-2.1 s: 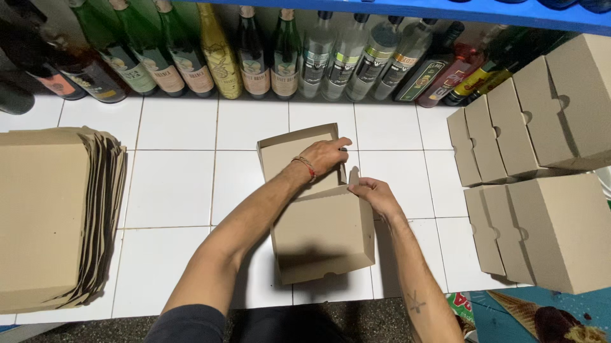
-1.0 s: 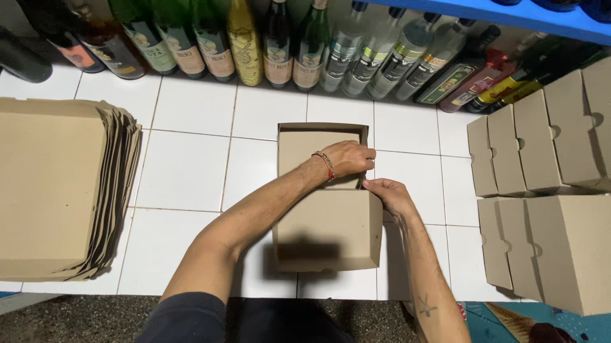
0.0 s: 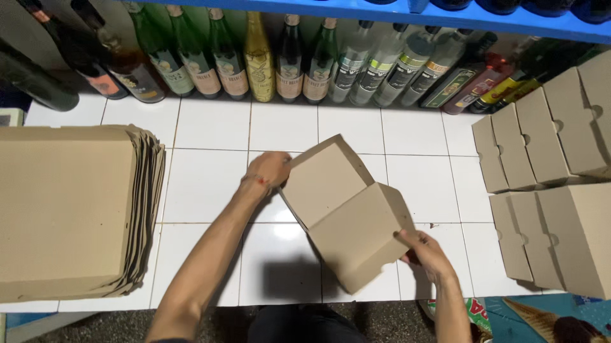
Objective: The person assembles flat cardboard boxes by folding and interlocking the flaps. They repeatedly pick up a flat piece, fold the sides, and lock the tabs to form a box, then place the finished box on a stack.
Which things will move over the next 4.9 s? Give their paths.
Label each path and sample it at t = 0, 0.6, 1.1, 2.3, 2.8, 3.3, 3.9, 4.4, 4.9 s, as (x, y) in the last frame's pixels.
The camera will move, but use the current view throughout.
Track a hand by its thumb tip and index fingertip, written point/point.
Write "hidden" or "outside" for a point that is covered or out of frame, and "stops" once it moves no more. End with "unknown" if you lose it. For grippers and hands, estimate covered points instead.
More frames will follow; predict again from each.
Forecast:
small cardboard clamshell box: (344, 212) (354, 203) (329, 206) (451, 247) outside (610, 222) (574, 218) stops
left hand: (288, 164)/(291, 165) (293, 246)/(283, 227) (288, 276)/(297, 259) (369, 257)/(370, 232) unknown
right hand: (400, 234)/(405, 233) (417, 211)/(422, 201) (329, 269)/(332, 228) outside/(500, 326) outside outside (439, 279)/(427, 271) outside (116, 326)/(134, 281)

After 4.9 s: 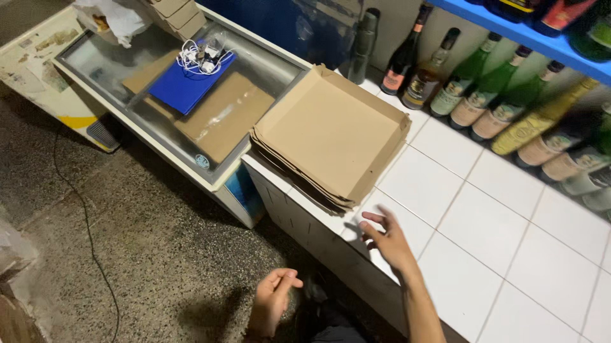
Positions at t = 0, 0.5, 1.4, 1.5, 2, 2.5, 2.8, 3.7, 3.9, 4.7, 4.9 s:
large cardboard pizza box tray: (329, 135) (334, 136) (329, 128) (328, 126) (356, 126) (458, 219) (516, 261) (509, 277) (516, 276) (504, 278) (503, 277)
left hand: (293, 273)/(297, 276) (279, 151)/(283, 154) (266, 124)/(265, 116) (265, 119)/(264, 114) (273, 110)/(274, 109) (362, 181)/(363, 179) (409, 226)/(408, 223) (450, 242)/(443, 228) (471, 212)/(464, 203) (475, 205)/(477, 187) (474, 194)/(480, 188)
right hand: (363, 224)/(374, 207) (360, 174)/(377, 171) (364, 157)/(370, 166) (368, 159)/(372, 167) (403, 191)/(406, 195) (501, 307)/(508, 308) outside outside (597, 333)/(587, 330) (505, 201)/(503, 195) (505, 203)/(503, 198)

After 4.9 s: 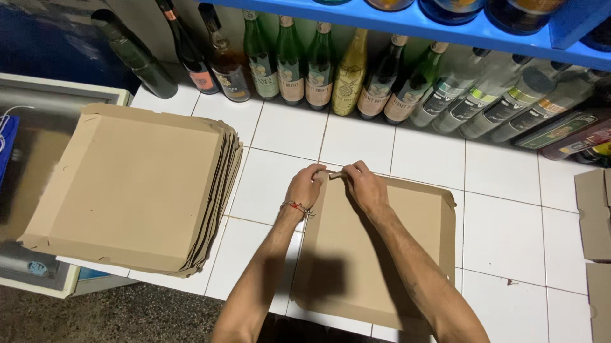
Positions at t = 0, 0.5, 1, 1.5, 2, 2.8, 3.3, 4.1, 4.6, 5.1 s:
large cardboard pizza box tray: (375, 250) (384, 249) (385, 256) (374, 259) (376, 261) (396, 281) (393, 281) (412, 245) (427, 267) (422, 275)
left hand: (320, 180)/(324, 169) (323, 180)/(331, 177) (328, 180)/(334, 183) (331, 178)/(334, 173) (435, 205)/(444, 197) (446, 201)/(451, 208) (444, 203)/(449, 209) (358, 236)/(346, 200) (382, 230)/(376, 218) (379, 188)/(386, 176)
right hand: (348, 178)/(344, 175) (347, 182)/(343, 177) (346, 182)/(342, 178) (371, 190)/(370, 179) (446, 230)/(457, 224) (459, 224)/(454, 218) (461, 222)/(459, 214) (465, 262)/(482, 252) (442, 216)/(449, 196) (402, 193)/(403, 190)

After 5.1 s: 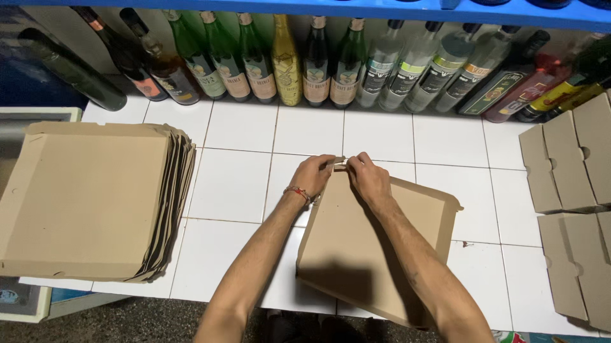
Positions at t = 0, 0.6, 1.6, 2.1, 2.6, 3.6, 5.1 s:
large cardboard pizza box tray: (377, 246) (400, 233) (406, 232) (393, 230) (384, 243) (386, 258) (382, 228)
left hand: (329, 169)/(335, 156) (328, 175)/(331, 174) (336, 177)/(338, 176) (375, 169)/(374, 164) (430, 163)/(440, 161) (425, 170)/(430, 173) (335, 279)/(323, 268)
right hand: (351, 170)/(351, 167) (349, 180)/(347, 177) (353, 177)/(349, 168) (449, 182)/(463, 169) (443, 182)/(439, 177) (437, 188)/(434, 185) (459, 285)/(457, 288)

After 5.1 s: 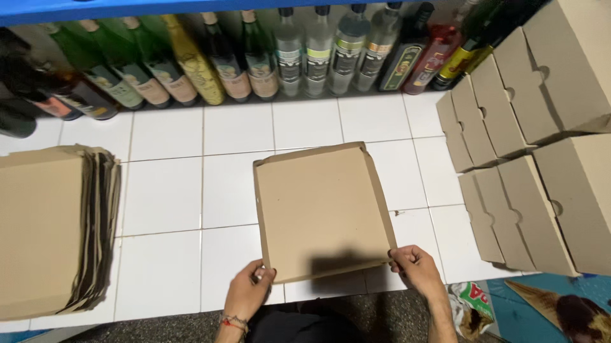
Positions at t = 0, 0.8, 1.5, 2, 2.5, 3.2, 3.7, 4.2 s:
large cardboard pizza box tray: (323, 212) (331, 196) stops
large cardboard pizza box tray: (24, 233) (24, 233) (24, 233) (34, 232) (19, 229) (76, 212) (68, 217) (77, 216)
left hand: (275, 269)/(266, 261) (130, 283)/(134, 274) (43, 322)/(45, 314) (36, 335)/(36, 333) outside outside outside outside
right hand: (392, 252)/(392, 256) (296, 236)/(299, 233) (79, 297)/(87, 296) (45, 279)/(64, 284) (51, 261)/(55, 261) (86, 229)/(93, 237) (82, 233)/(89, 237) (96, 239)/(106, 241)

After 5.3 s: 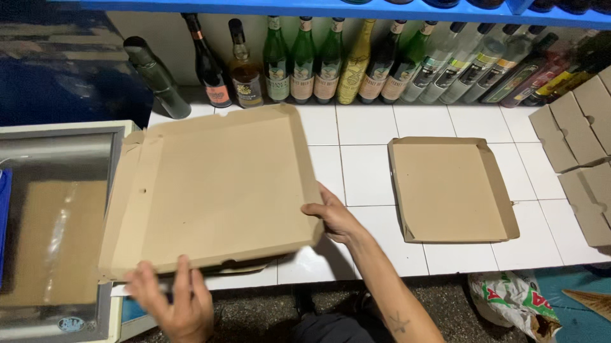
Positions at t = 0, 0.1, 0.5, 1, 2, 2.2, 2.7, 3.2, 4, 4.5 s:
large cardboard pizza box tray: (220, 189) (236, 187) (348, 191) (465, 193) (461, 204) (462, 206) (472, 202) (476, 200) (483, 204) (487, 206)
left hand: (190, 268)/(184, 258) (174, 274)/(163, 264) (243, 247)/(222, 225) (395, 203)/(380, 190) (412, 164)/(403, 155) (414, 163)/(409, 154) (425, 158)/(427, 138) (426, 149)/(429, 137) (430, 147)/(435, 141) (437, 141)/(434, 138)
right hand: (302, 211)/(299, 183) (319, 211)/(318, 184) (422, 231)/(438, 212) (526, 231)/(524, 209) (441, 138)/(433, 124) (426, 137)/(415, 126) (428, 128)/(421, 128) (438, 121)/(431, 120) (448, 126)/(438, 125) (448, 131)/(435, 130)

